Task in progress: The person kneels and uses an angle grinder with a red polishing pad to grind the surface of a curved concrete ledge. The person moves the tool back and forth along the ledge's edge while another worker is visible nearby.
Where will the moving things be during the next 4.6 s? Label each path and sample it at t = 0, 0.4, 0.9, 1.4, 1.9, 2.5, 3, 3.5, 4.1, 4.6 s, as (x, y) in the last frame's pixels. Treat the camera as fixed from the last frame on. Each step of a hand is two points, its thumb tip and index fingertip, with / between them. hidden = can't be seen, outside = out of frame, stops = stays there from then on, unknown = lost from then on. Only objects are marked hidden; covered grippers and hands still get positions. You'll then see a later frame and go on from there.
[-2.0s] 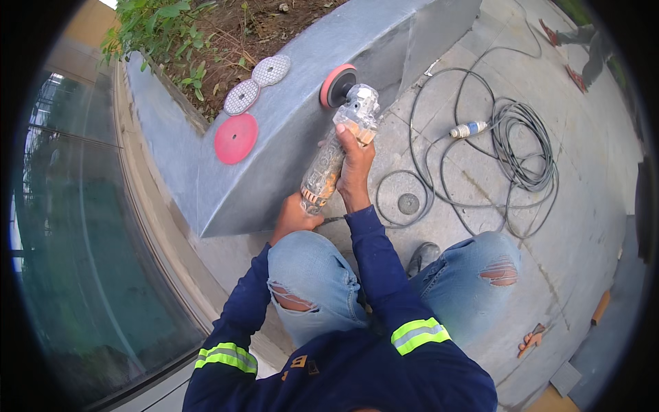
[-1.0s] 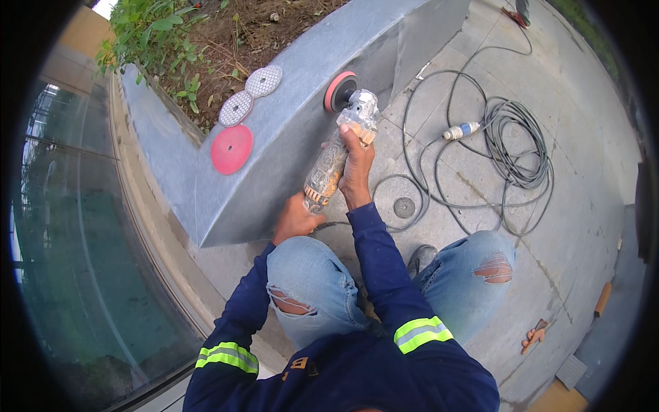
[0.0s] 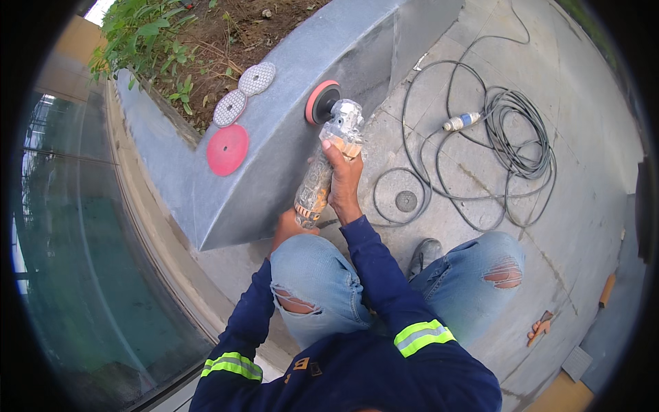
angle grinder with red polishing pad: (323, 159) (324, 159) (319, 160) (324, 155) (329, 158) (326, 155) (328, 140) (322, 141) (328, 145) (322, 152)
left hand: (316, 226)/(311, 210) (316, 228)/(310, 211) (314, 230)/(308, 213) (316, 229)/(312, 210) (317, 229)/(310, 212) (319, 227)/(314, 208) (316, 211)/(314, 196) (311, 213)/(306, 198) (318, 216)/(313, 202) (314, 220)/(310, 206)
right hand: (328, 140)/(330, 134) (329, 141)/(330, 136) (323, 145)/(328, 138) (328, 139)/(331, 132) (331, 140)/(333, 136) (328, 137)/(333, 131) (334, 119)/(337, 114) (324, 123)/(329, 116) (335, 123)/(338, 119) (328, 132)/(330, 127)

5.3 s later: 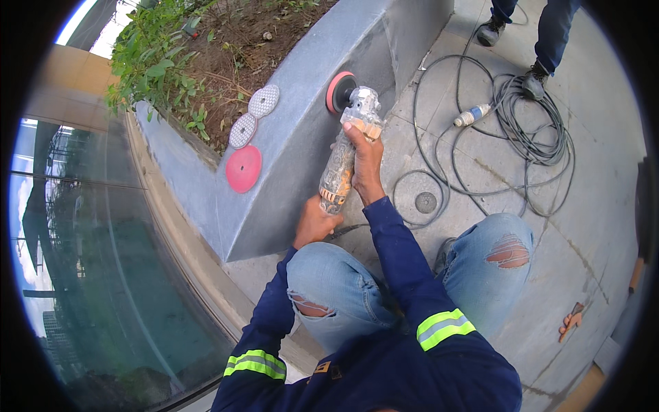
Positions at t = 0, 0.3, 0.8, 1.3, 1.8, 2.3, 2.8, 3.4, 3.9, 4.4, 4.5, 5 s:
angle grinder with red polishing pad: (346, 146) (338, 147) (342, 142) (336, 154) (344, 149) (353, 148) (340, 155) (328, 180) (335, 174) (338, 163) (328, 174) (334, 166)
left hand: (341, 218)/(336, 204) (337, 220)/(332, 207) (338, 211)/(335, 198) (331, 224)/(327, 208) (336, 224)/(331, 208) (343, 218)/(340, 204) (336, 225)/(333, 206) (330, 244)/(320, 223) (334, 240)/(327, 221) (334, 233)/(329, 218) (326, 242)/(319, 228) (329, 233)/(324, 220)
right hand: (348, 125)/(349, 122) (339, 128)/(342, 123) (346, 119)/(347, 117) (336, 133)/(340, 129) (342, 132)/(344, 128) (352, 127)/(354, 123) (338, 137)/(342, 131) (321, 165)/(328, 157) (328, 162)/(335, 153) (339, 145)/(341, 141) (326, 160)/(330, 152) (335, 148)/(337, 143)

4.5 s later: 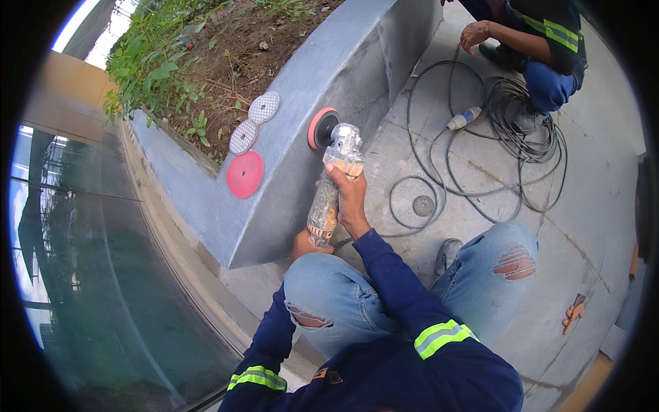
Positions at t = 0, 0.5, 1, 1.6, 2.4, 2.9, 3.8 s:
angle grinder with red polishing pad: (331, 179) (336, 171) (333, 172) (329, 180) (322, 189) (334, 175) (318, 190)
right hand: (330, 164)/(333, 157) (339, 152)/(339, 148) (336, 154)/(337, 149) (332, 164)/(334, 158) (321, 174)/(324, 167) (337, 155)/(337, 151) (315, 177)/(321, 168)

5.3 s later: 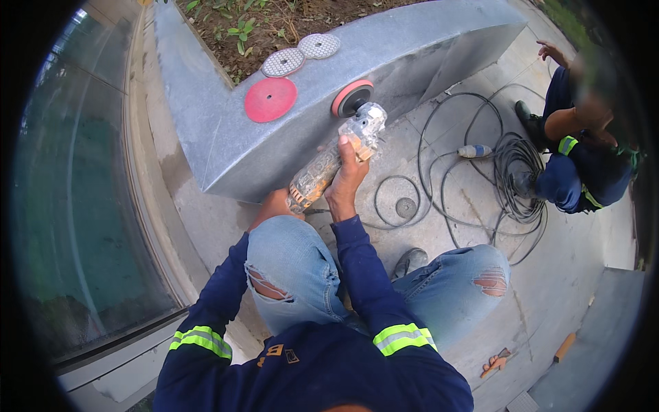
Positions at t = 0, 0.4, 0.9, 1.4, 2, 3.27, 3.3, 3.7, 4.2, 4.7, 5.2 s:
angle grinder with red polishing pad: (333, 154) (338, 146) (339, 143) (343, 137) (350, 135) (366, 112) (365, 113) (377, 108) (370, 116) stops
left hand: (303, 216)/(299, 195) (306, 210)/(304, 186) (305, 213)/(304, 195) (309, 202)/(306, 186) (313, 199)/(313, 183) (329, 177)/(329, 163) (326, 180)/(326, 165) (339, 169)/(337, 155) (329, 179)/(328, 164) stops
right hand: (345, 138)/(346, 133) (354, 127)/(354, 123) (353, 128)/(355, 124) (357, 121)/(356, 118) (366, 117)/(365, 115) (387, 94)/(386, 93) (383, 95)/(384, 94) (398, 91)/(394, 90) (392, 98)/(389, 96) stops

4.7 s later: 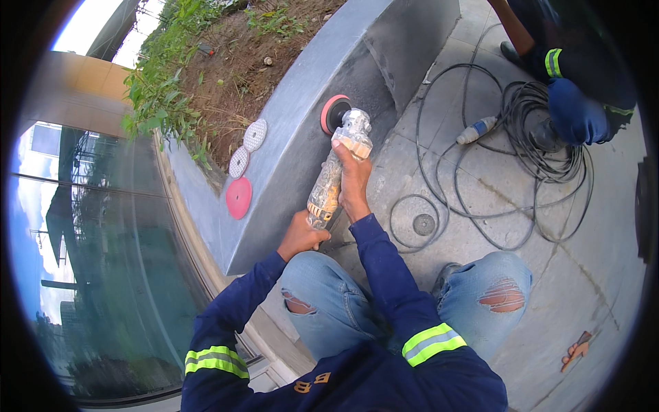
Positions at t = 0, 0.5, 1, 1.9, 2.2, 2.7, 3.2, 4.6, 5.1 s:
angle grinder with red polishing pad: (335, 164) (333, 165) (335, 162) (339, 148) (329, 167) (330, 164) (332, 164) (338, 164) (326, 171)
left hand: (328, 234)/(326, 220) (327, 235)/(326, 221) (331, 233)/(329, 218) (333, 220)/(331, 204) (328, 237)/(326, 222) (328, 235)/(326, 220) (329, 234)/(327, 220) (333, 234)/(331, 222) (327, 239)/(326, 225)
right hand: (336, 143)/(341, 139) (334, 142)/(340, 138) (338, 137)/(342, 133) (343, 121)/(345, 120) (330, 143)/(336, 138) (331, 140)/(338, 134) (332, 142)/(339, 136) (338, 140)/(345, 136) (327, 147)/(336, 141)

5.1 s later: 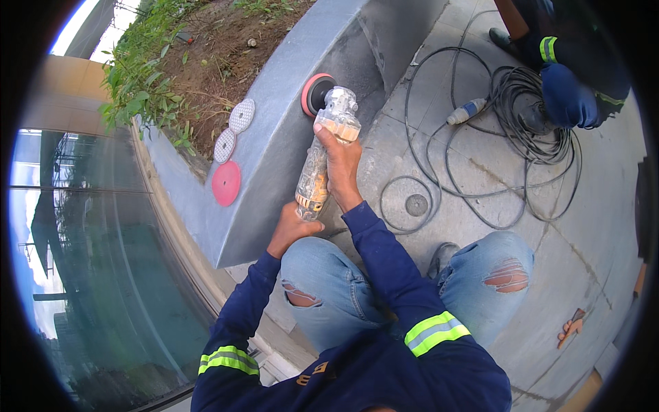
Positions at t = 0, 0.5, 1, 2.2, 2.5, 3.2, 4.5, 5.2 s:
angle grinder with red polishing pad: (320, 149) (317, 150) (324, 146) (310, 157) (332, 147) (323, 136) (306, 170) (311, 165)
left hand: (322, 222)/(320, 207) (319, 225)/(316, 209) (324, 221)/(322, 206) (315, 228)/(312, 211) (327, 219)/(324, 206) (322, 215)/(319, 198) (312, 245)/(307, 228) (315, 239)/(310, 222)
right hand: (323, 124)/(330, 118) (315, 128)/(323, 121) (326, 121)/(332, 117) (309, 136)/(318, 128) (335, 122)/(341, 118) (323, 114)/(330, 110) (300, 155)/(313, 143) (307, 144)/(318, 135)

